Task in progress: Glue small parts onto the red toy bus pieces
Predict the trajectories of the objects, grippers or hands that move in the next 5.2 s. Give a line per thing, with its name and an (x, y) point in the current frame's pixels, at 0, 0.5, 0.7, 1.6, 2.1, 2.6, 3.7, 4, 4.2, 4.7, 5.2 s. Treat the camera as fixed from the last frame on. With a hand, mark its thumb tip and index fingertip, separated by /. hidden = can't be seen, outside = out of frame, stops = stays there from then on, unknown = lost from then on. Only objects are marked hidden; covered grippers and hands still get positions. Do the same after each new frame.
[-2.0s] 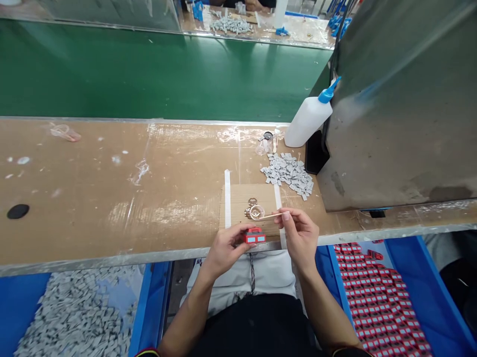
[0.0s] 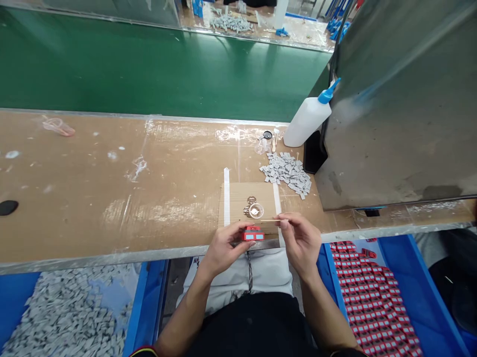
red toy bus piece: (253, 234) (253, 235) (253, 235) (254, 235) (254, 236) (255, 239) (252, 243) (252, 247) (253, 249) (253, 245) (262, 245)
thin wooden glue stick: (270, 220) (263, 211) stops
small grey plastic part: hidden hidden hidden (280, 189) (283, 205) (257, 234) (257, 239) (256, 242) (255, 244) (254, 249) hidden
left hand: (254, 242)/(255, 227) (254, 243)/(255, 230) (253, 243)/(254, 232) (253, 244)/(255, 230) (251, 244)/(256, 229) (252, 247)/(257, 233) (248, 246)/(256, 235) (247, 248)/(256, 242) (247, 247)/(257, 245) (252, 258)/(251, 246) (254, 266)/(260, 259)
right hand: (280, 220)/(273, 219) (274, 202)/(268, 190) (277, 182)/(267, 180) (282, 196)/(275, 194) (284, 206)/(279, 209) (259, 232)/(253, 233) (258, 241)/(257, 245) (255, 246)/(262, 249) (252, 250)/(264, 252) (258, 262)/(254, 239) (261, 267)/(259, 244)

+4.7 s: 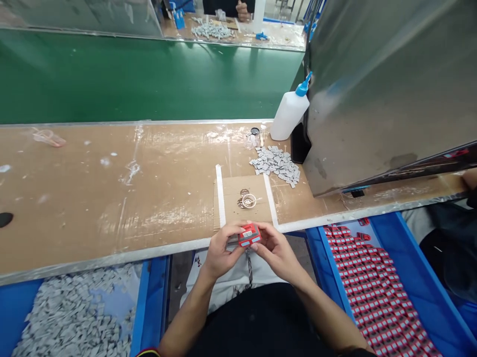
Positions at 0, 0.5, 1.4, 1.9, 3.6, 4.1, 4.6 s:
red toy bus piece: (249, 235) (258, 234) (260, 239) (251, 238) (432, 179) (422, 184) (422, 184)
left hand: (247, 243)/(245, 232) (249, 249)/(253, 240) (256, 251)/(256, 231) (249, 246)/(256, 231) unknown
right hand: (252, 244)/(248, 226) (255, 248)/(251, 227) (260, 252)/(260, 232) (261, 243)/(256, 245) (453, 164)/(451, 164) unknown

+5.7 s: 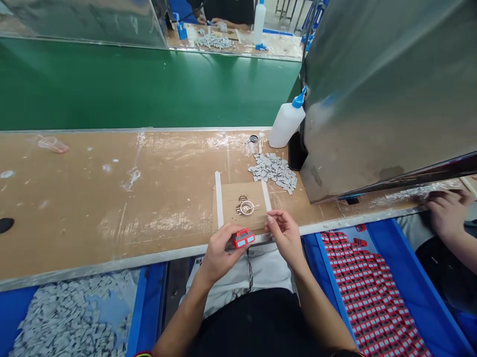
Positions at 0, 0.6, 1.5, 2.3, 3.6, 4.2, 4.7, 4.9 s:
thin wooden glue stick: (253, 206) (255, 205) (260, 205) (253, 223) (261, 209) (253, 205) stops
small grey plastic part: hidden hidden hidden hidden hidden hidden (265, 182) (250, 221)
left hand: (249, 240)/(247, 235) (245, 233)/(246, 226) (246, 232)/(245, 226) (244, 234)/(245, 226) (244, 233)/(246, 225) (243, 235)/(244, 221) (241, 236)/(243, 216) (243, 238)/(243, 227)
right hand: (267, 217)/(267, 216) (254, 204)/(248, 205) (264, 201)/(261, 204) (255, 221)/(250, 223) (268, 207)/(263, 207) (258, 180)/(247, 184) (266, 184)/(261, 187) (254, 217)/(247, 219)

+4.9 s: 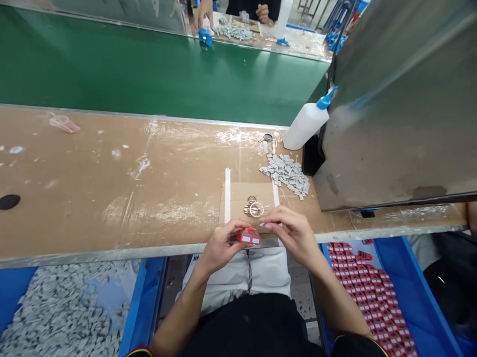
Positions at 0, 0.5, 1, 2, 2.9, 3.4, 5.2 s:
red toy bus piece: (250, 236) (251, 238) (250, 240) (252, 247) (260, 255) (263, 259) (427, 254)
small grey plastic part: (262, 225) (252, 230) (254, 233) hidden hidden hidden hidden
left hand: (251, 241)/(251, 229) (251, 242)/(253, 232) (246, 242)/(252, 234) (249, 245)/(255, 244) (253, 259)/(255, 262) (255, 264)/(256, 260) unknown
right hand: (266, 222)/(259, 223) (254, 227)/(254, 234) (257, 238)/(253, 245) (253, 248)/(253, 237) (257, 267)/(255, 248) (259, 268)/(259, 254) (432, 245)/(429, 259)

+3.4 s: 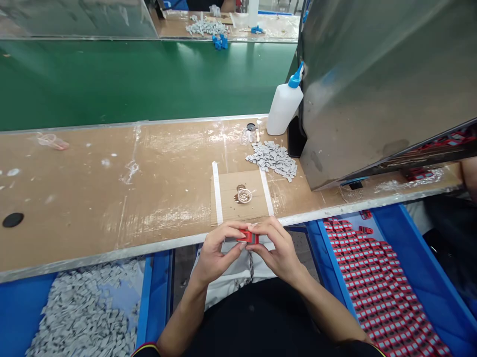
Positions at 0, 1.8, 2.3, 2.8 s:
red toy bus piece: (250, 237) (415, 213) hidden hidden
red toy bus piece: hidden hidden (452, 170) (367, 207)
right hand: (246, 246)/(245, 233) (419, 205)/(417, 218) (442, 166)/(443, 164) (354, 205)/(361, 194)

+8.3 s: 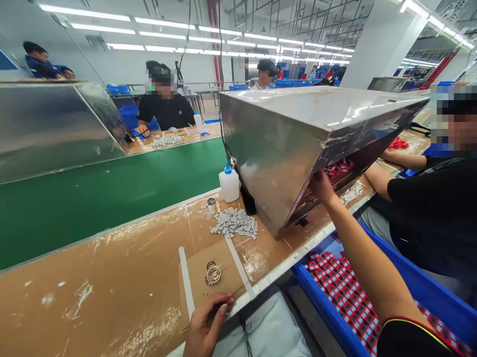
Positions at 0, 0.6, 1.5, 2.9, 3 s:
red toy bus piece: hidden (236, 317) (212, 305) (219, 301) (218, 301)
thin wooden glue stick: hidden (212, 274) (216, 267) (213, 287) (213, 287)
left hand: (224, 306)/(228, 302) (238, 335)/(237, 295) (212, 311)/(217, 292) (217, 307)/(219, 294) (217, 307)/(220, 294)
right hand: (321, 171)/(307, 180) (227, 297)/(230, 304) (221, 271)/(225, 262) (222, 284)/(217, 287) (221, 284)/(217, 288)

